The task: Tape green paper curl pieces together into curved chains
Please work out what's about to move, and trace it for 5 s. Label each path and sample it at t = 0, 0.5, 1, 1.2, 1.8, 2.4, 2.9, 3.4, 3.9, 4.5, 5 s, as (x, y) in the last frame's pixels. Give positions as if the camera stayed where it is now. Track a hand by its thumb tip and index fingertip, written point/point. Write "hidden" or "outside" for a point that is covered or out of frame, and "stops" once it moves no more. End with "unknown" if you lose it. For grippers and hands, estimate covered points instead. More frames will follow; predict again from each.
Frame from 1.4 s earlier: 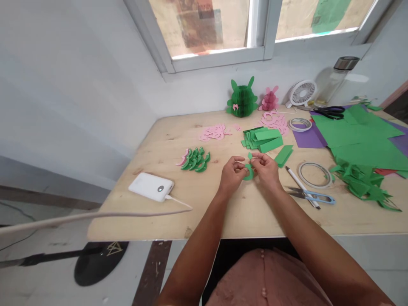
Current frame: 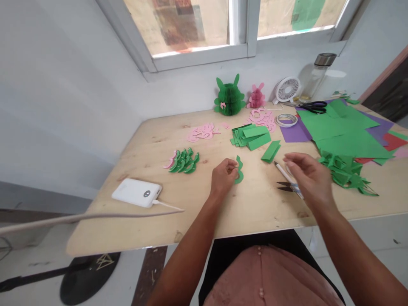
blue-handled thread snips: (291, 187) (291, 187) (291, 187) (291, 187) (298, 188) (332, 181) (354, 177) (347, 165) (344, 165) (354, 165) (358, 165)
thin white tape roll: (301, 167) (301, 167) (301, 167) (301, 167) (301, 167) (301, 167) (305, 166) (308, 162) (306, 162) (302, 165) (302, 165)
left hand: (237, 171)/(237, 168) (233, 173)/(237, 170) (233, 171)/(236, 170) (238, 170)/(242, 169) (267, 173)/(271, 175) (282, 172)/(286, 172) (303, 176)/(303, 177) (307, 177)/(308, 177) (305, 177)/(305, 178) (310, 174)/(315, 172) (307, 172)/(313, 171)
right hand: (287, 163)/(284, 157) (315, 177)/(312, 173) (322, 178)/(318, 176) (319, 185)/(314, 181) (301, 194)/(297, 180) (331, 190)/(329, 181) (348, 182)/(349, 179) (329, 167)/(328, 165) (324, 168)/(327, 170) (331, 168)/(334, 169) (352, 171)/(340, 170)

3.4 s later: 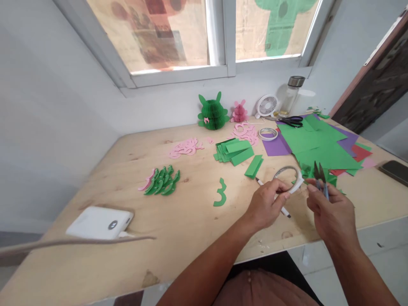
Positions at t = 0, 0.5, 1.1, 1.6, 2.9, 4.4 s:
blue-handled thread snips: (322, 184) (320, 184) (328, 185) (331, 184) (305, 193) (317, 191)
small piece of white tape: hidden hidden hidden hidden (298, 177) (307, 174)
right hand: (307, 184)/(307, 181) (303, 185)/(307, 187) (308, 186)/(312, 186) (328, 189)/(317, 186) (307, 194)/(295, 195) (315, 195)/(311, 192)

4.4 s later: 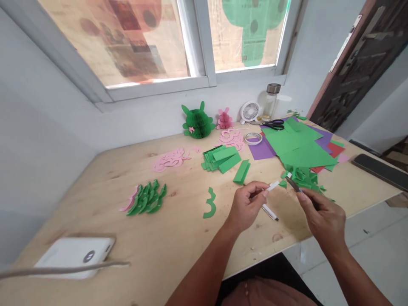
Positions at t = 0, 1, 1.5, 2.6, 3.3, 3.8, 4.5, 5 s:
blue-handled thread snips: (300, 190) (310, 202) (275, 211) (259, 218) stops
small piece of white tape: (289, 175) (296, 184) (261, 198) (238, 209) (242, 211) (243, 210) stops
left hand: (270, 192)/(271, 192) (275, 188)/(276, 178) (252, 194)/(256, 198) (238, 210)/(237, 212) (241, 215)/(241, 214) (243, 214)/(243, 213) stops
right hand: (298, 195)/(295, 192) (307, 206)/(306, 202) (277, 217)/(276, 210) (259, 225)/(258, 216) (255, 229)/(253, 224) (256, 228)/(254, 222) stops

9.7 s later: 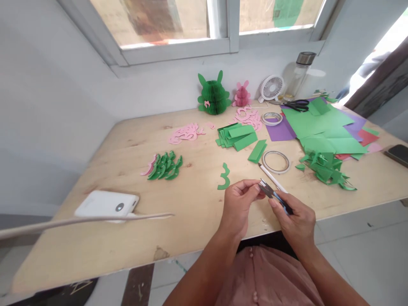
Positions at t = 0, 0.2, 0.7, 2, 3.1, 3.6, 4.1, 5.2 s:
blue-handled thread snips: (275, 196) (275, 196) (275, 196) (273, 197) (280, 188) (276, 188) stops
small piece of white tape: (261, 184) (262, 184) (261, 184) (260, 185) (267, 191) stops
left hand: (263, 185)/(263, 184) (263, 185)/(263, 184) (262, 186)/(262, 185) (261, 186)/(260, 187) (254, 202)/(267, 190) (254, 201)/(265, 191) (256, 203)/(268, 194) (252, 204)/(267, 193)
right hand: (271, 200)/(271, 197) (272, 200)/(271, 197) (271, 201)/(269, 197) (270, 202)/(270, 198) (269, 191)/(267, 193) stops

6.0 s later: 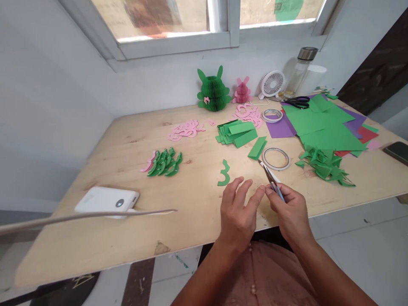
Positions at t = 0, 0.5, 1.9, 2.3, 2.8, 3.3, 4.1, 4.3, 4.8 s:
blue-handled thread snips: (274, 184) (275, 184) (271, 189) (269, 189) (268, 189) (260, 193) (260, 199) stops
small piece of white tape: (266, 188) (266, 189) (259, 195) (258, 196) (252, 193) (249, 190) stops
left hand: (252, 198)/(264, 188) (255, 201)/(266, 190) (250, 197)/(258, 200) (253, 198)/(258, 200) (248, 195)/(251, 196) (251, 192)/(248, 193) stops
right hand: (265, 188)/(264, 193) (265, 190)/(266, 195) (260, 197)/(262, 199) (259, 197)/(260, 201) (259, 194)/(257, 195) (261, 198)/(252, 200) (255, 205)/(253, 204) stops

